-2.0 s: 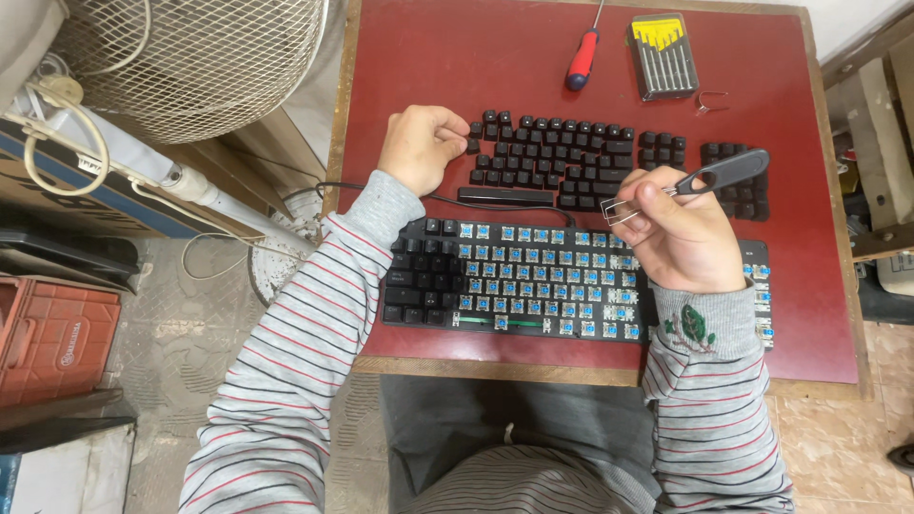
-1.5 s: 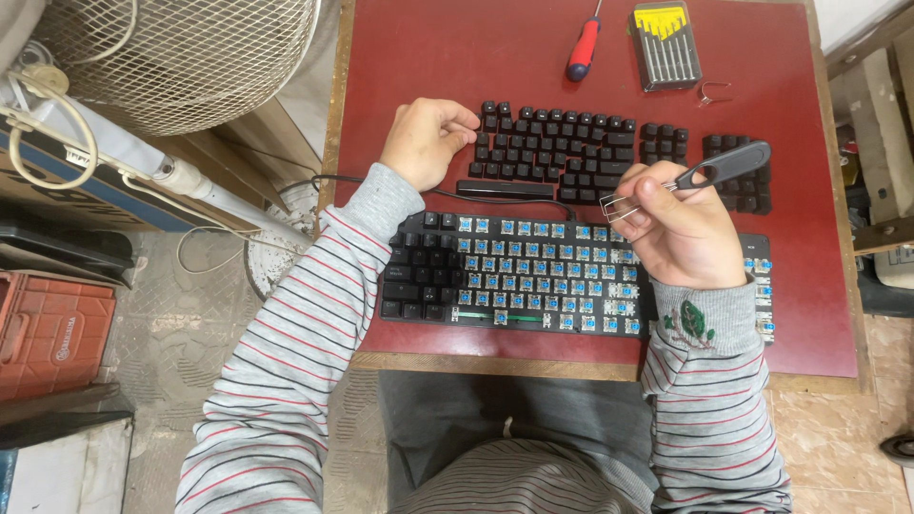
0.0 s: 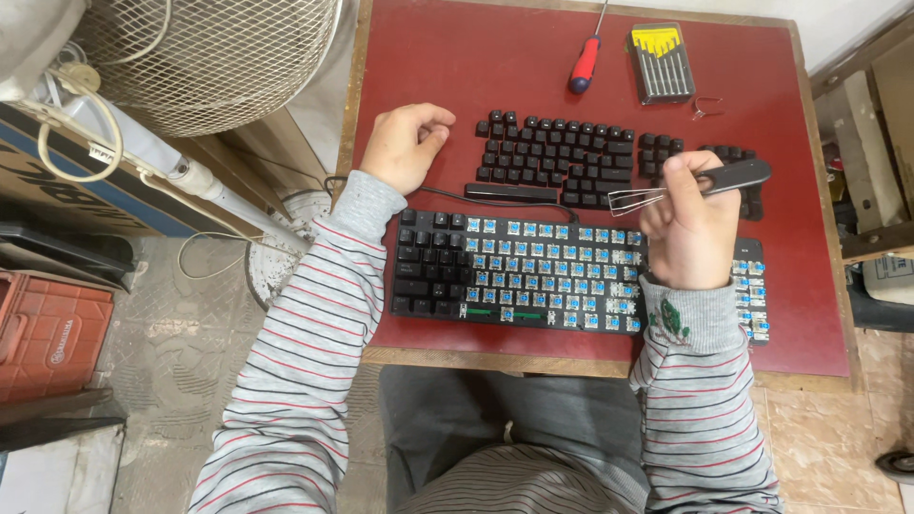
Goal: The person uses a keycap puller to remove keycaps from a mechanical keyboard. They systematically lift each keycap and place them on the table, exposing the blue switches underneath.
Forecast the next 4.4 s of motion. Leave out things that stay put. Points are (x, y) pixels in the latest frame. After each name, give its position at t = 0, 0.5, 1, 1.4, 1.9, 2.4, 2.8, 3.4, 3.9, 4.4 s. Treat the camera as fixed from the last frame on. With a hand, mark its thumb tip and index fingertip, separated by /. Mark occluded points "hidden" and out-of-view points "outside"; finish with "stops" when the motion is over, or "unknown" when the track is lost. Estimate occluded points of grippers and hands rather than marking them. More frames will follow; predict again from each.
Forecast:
wire keycap puller with black handle: (706, 181) (677, 188) (651, 209) (524, 293) (482, 301) (463, 284) (481, 270) (508, 275) (577, 289) (701, 265)
black keycap: (443, 307) (443, 307) (443, 307) (443, 307) (443, 307) (443, 307) (443, 307) (455, 319) (453, 288) (426, 146)
left hand: (443, 133)/(454, 122) (437, 130)/(448, 122) (392, 237)/(415, 225) (411, 319)/(428, 310) (420, 349)/(441, 337) (447, 348)/(448, 326) (453, 353)/(453, 325) (474, 336)/(439, 296) (450, 294)/(452, 273) (441, 154)/(444, 141)
right hand: (674, 159)/(669, 166) (728, 162)/(650, 184) (660, 185)/(637, 203) (513, 271)/(493, 293) (472, 281)/(463, 302) (448, 270)/(454, 295) (466, 253)/(462, 280) (494, 265)/(476, 292) (577, 266)/(556, 285) (705, 240)/(686, 260)

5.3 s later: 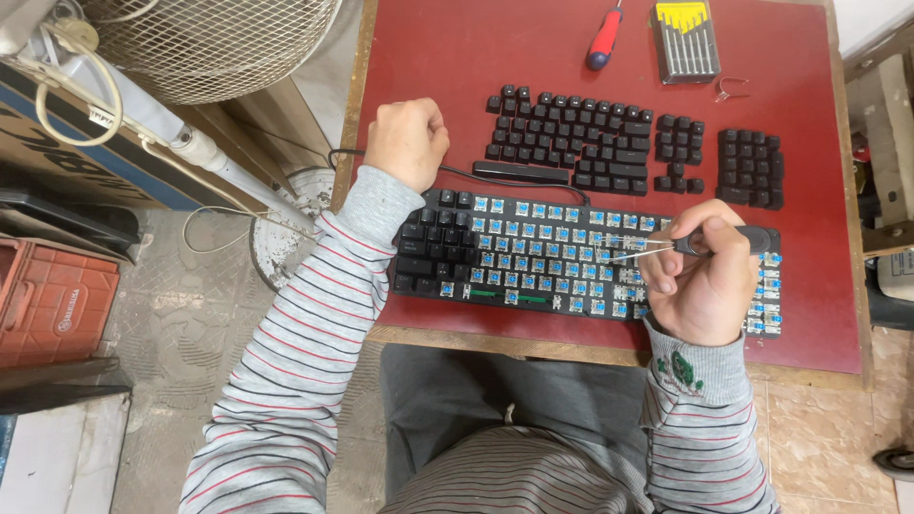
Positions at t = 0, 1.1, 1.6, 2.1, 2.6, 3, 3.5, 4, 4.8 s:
wire keycap puller with black handle: (703, 244) (700, 248) (626, 266) (510, 271) (490, 250) (494, 235) (508, 241) (490, 240) (480, 247)
left hand: (436, 131)/(434, 142) (456, 148)/(457, 150) (459, 146)/(459, 148) (417, 266)/(430, 252) (486, 338)/(455, 294) (492, 335)/(461, 289) (481, 331)/(462, 289) (464, 332)/(463, 289) (458, 324)/(465, 286)
right hand: (704, 219)/(682, 239) (709, 225)/(683, 242) (614, 244)/(585, 259) (499, 256)/(487, 269) (474, 239)/(476, 258) (484, 227)/(480, 255) (494, 231)/(483, 257) (473, 234)/(468, 258) (472, 237)/(468, 253)

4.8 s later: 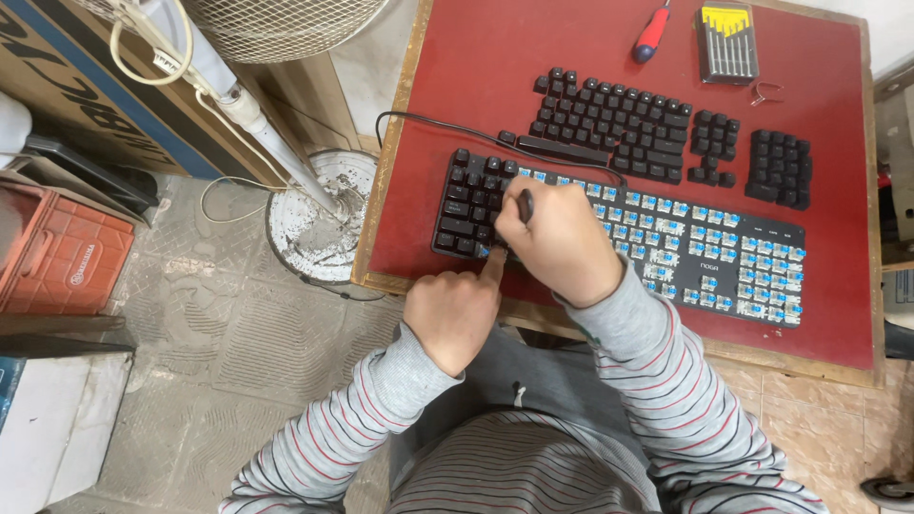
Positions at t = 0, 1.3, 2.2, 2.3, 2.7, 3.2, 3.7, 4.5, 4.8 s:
wire keycap puller with black handle: (523, 210) (592, 194) (706, 224) (708, 222) (697, 217) (691, 216) (693, 215) (634, 210) (570, 207)
black keycap: hidden (520, 241) (507, 93) (507, 95) (494, 104) (503, 118) (515, 126) stops
left hand: (488, 288)/(499, 251) (528, 258)/(506, 223) (504, 88)/(510, 88) (502, 83)/(511, 92) (483, 97)/(495, 107) (497, 111)/(499, 119) (513, 114)/(515, 125) (485, 79)/(494, 94) (480, 147)/(492, 139)
right hand: (517, 199)/(510, 215) (574, 189)/(553, 211) (700, 203)/(673, 225) (701, 202)/(674, 224) (689, 195)/(664, 219) (682, 197)/(657, 207) (681, 199)/(655, 208) (621, 195)/(599, 213) (554, 192)/(538, 210)

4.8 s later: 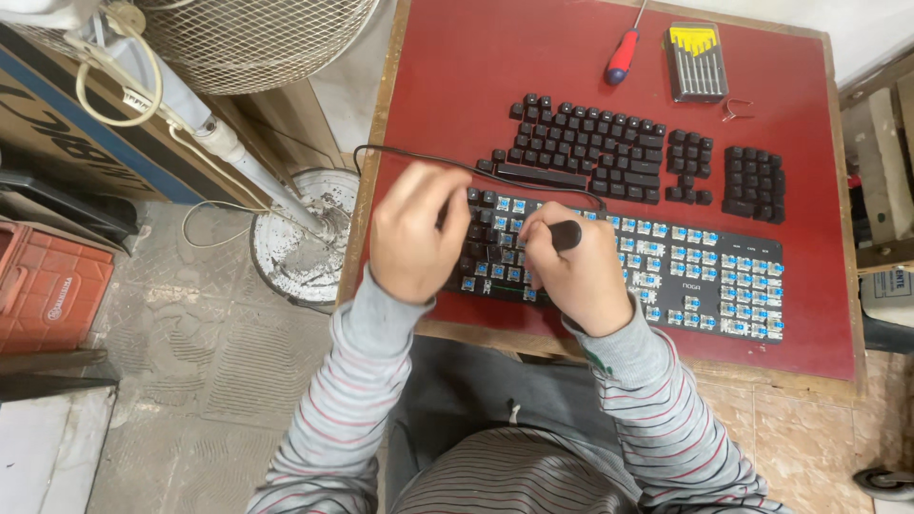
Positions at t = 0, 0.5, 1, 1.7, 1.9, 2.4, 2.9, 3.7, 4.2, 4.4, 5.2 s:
wire keycap puller with black handle: (551, 238) (523, 228) (540, 215) (526, 233) (523, 235) (511, 237) (508, 241) (523, 214) (534, 198) (543, 196) (606, 201)
left hand: (458, 185)/(470, 176) (528, 341)/(493, 271) (522, 330)/(492, 268) (528, 337)/(502, 293) (530, 342)/(503, 296) (526, 342)/(499, 291) (528, 334)/(498, 283) (503, 300)/(492, 270) (483, 301)/(486, 265) (489, 294)/(489, 269) (497, 252)/(488, 238)
right hand: (535, 225)/(520, 243) (513, 218)/(510, 231) (527, 211)/(513, 234) (513, 224)/(510, 237) (511, 227)/(510, 241) (485, 232)/(513, 252) (491, 239)/(510, 255) (496, 212)/(520, 236) (512, 204)/(525, 233) (519, 200)/(530, 231) (578, 190)/(566, 218)

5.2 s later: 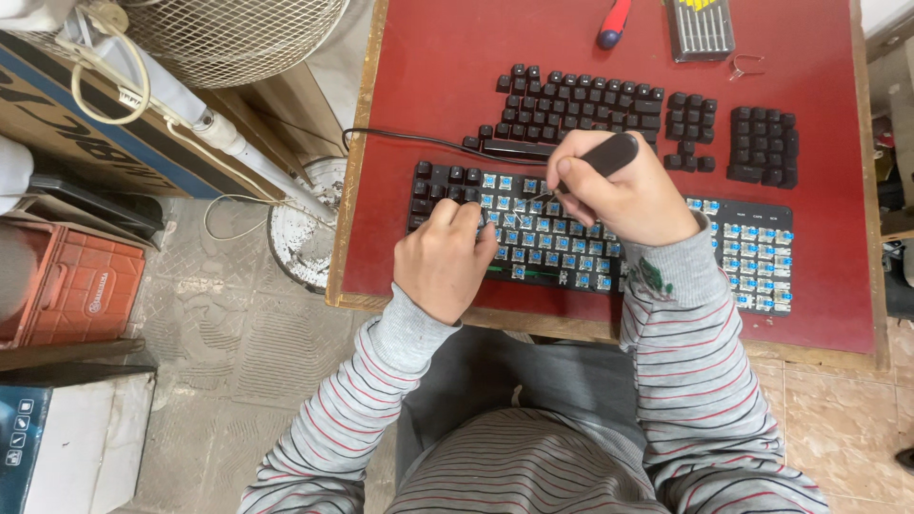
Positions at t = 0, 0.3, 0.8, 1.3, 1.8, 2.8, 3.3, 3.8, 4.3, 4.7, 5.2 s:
wire keycap puller with black handle: (586, 170) (652, 161) (645, 166) (641, 167) (641, 169) (643, 172) (641, 173) (654, 169) (641, 167) (539, 194) (505, 192)
black keycap: (481, 223) (480, 159) (473, 102) (475, 106) (485, 111) (485, 107) (491, 112) stops
left hand: (487, 230)/(476, 216) (471, 167)/(491, 145) (471, 100)/(481, 90) (476, 102)/(462, 105) (478, 89)/(495, 86) (474, 107)/(479, 99) (483, 108)/(491, 107) (481, 92)/(489, 92) (458, 100)/(466, 95) (486, 301)/(490, 292) (509, 303)/(477, 248)
right hand: (556, 161)/(545, 191) (626, 146)/(609, 173) (618, 148)/(608, 176) (617, 150)/(606, 177) (617, 151)/(606, 177) (619, 160)/(602, 183) (616, 162)/(601, 185) (636, 152)/(614, 173) (627, 147)/(610, 170) (523, 179)/(512, 207) (496, 176)/(492, 199)

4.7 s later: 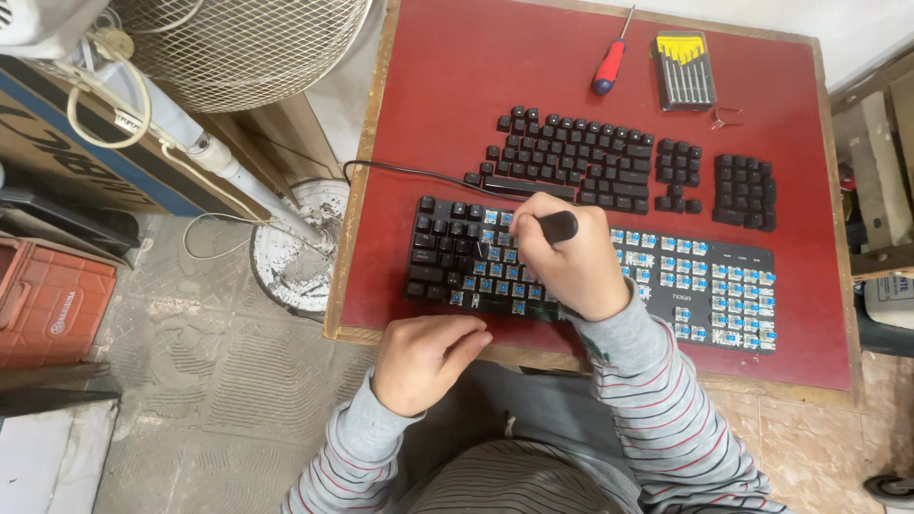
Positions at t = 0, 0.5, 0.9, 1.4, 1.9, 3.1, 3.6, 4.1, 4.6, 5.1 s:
wire keycap puller with black handle: (540, 231) (505, 226) (501, 203) (522, 189) (512, 196) (551, 192) (520, 229) (525, 215) (666, 186) (675, 198)
black keycap: (480, 250) hidden hidden hidden hidden (489, 242) (493, 240) (492, 242) (620, 189) (636, 194)
blue keyboard switch: hidden hidden hidden hidden hidden (480, 246) (474, 244) (467, 241) (461, 239) hidden
left hand: (486, 334)/(489, 325) (508, 336)/(477, 281) (522, 312)/(478, 265) (518, 311)/(478, 264) (517, 307)/(478, 264) (489, 258)/(487, 237) (496, 246)/(496, 237) (494, 244)/(485, 253) (464, 243)/(463, 242) (474, 245)/(484, 241)
right hand: (524, 216)/(514, 242) (496, 211)/(492, 232) (482, 203)/(493, 234) (506, 196)/(496, 219) (495, 197)/(493, 227) (532, 189)/(520, 207) (499, 237)/(509, 243) (498, 237)/(508, 259) (615, 194)/(616, 200) (627, 191)/(636, 193)

